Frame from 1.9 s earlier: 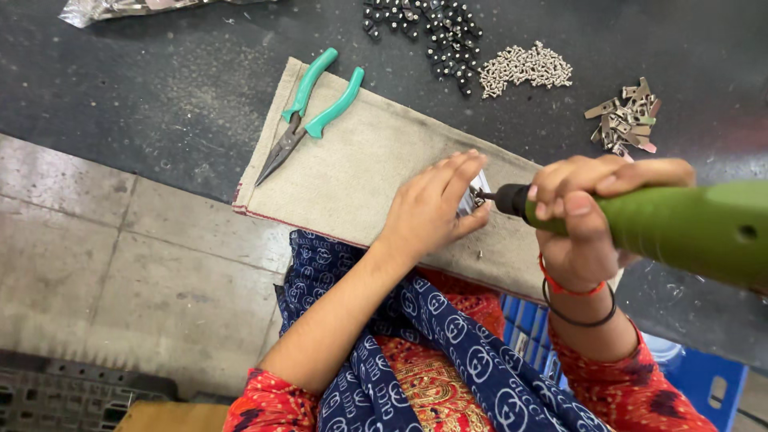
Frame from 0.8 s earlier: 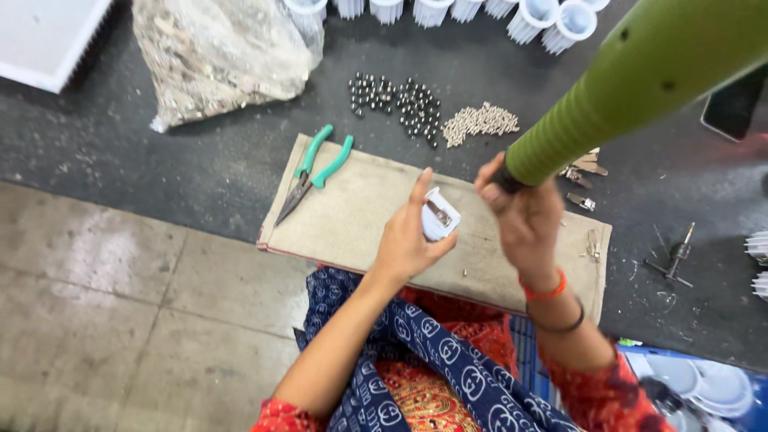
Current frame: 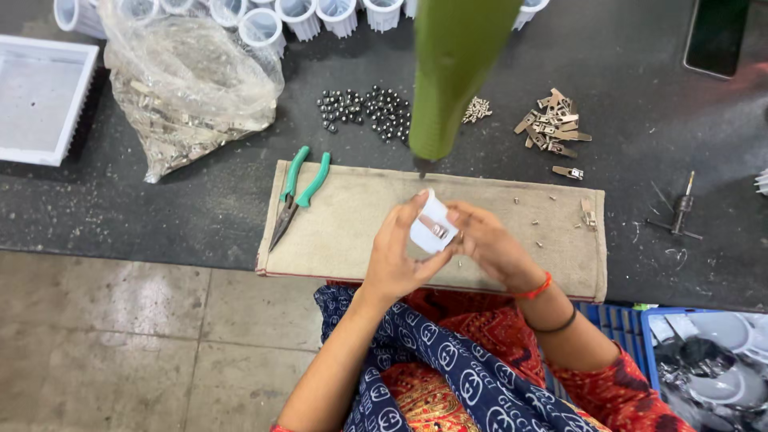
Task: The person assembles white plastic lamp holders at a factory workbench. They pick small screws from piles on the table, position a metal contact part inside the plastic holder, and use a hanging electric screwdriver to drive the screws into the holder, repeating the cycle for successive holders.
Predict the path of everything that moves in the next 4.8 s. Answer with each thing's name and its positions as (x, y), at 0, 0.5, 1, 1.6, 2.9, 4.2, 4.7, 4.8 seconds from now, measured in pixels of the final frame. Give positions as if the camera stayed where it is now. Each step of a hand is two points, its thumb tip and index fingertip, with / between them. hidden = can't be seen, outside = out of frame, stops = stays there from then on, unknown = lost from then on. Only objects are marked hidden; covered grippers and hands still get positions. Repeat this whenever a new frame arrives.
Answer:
white plastic lamp holder: (432, 224) (413, 216) (423, 217) (427, 222) stops
metal contact strip: hidden hidden (550, 140) (468, 211) (429, 211) (433, 212) stops
left hand: (452, 247)/(424, 190) (433, 229)/(402, 180) (443, 231)/(409, 185) (441, 237)/(418, 199) (446, 229)/(428, 185) (447, 232)/(437, 187) stops
right hand: (452, 215)/(439, 203) (492, 174)/(482, 166) (534, 137)/(538, 132) (468, 217)/(469, 204) (438, 223)/(439, 211) (447, 227)/(441, 217) stops

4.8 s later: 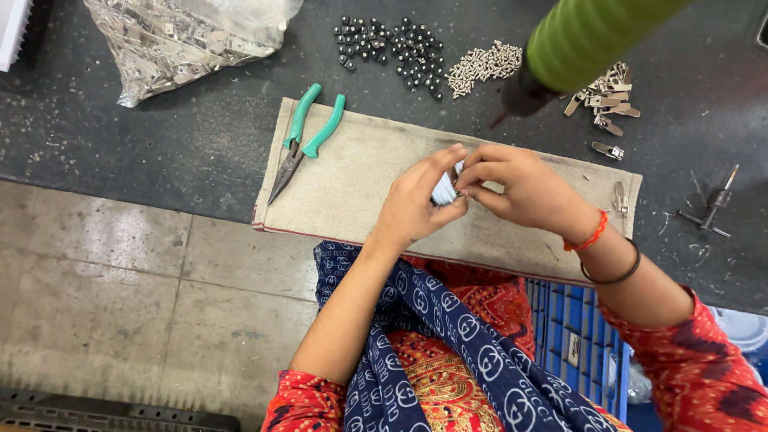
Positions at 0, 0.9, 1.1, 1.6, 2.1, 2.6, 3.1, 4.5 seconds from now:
green electric screwdriver: (582, 42) (582, 42) (582, 42) (582, 42) (582, 42) (582, 42) (656, 129) (632, 159)
right hand: (468, 196)/(463, 189) (470, 193)/(462, 186) (468, 185)/(469, 177) (467, 178)/(470, 174) (468, 174)/(471, 170) (660, 87)/(667, 66) (586, 123)/(622, 96) (561, 148)/(603, 131)

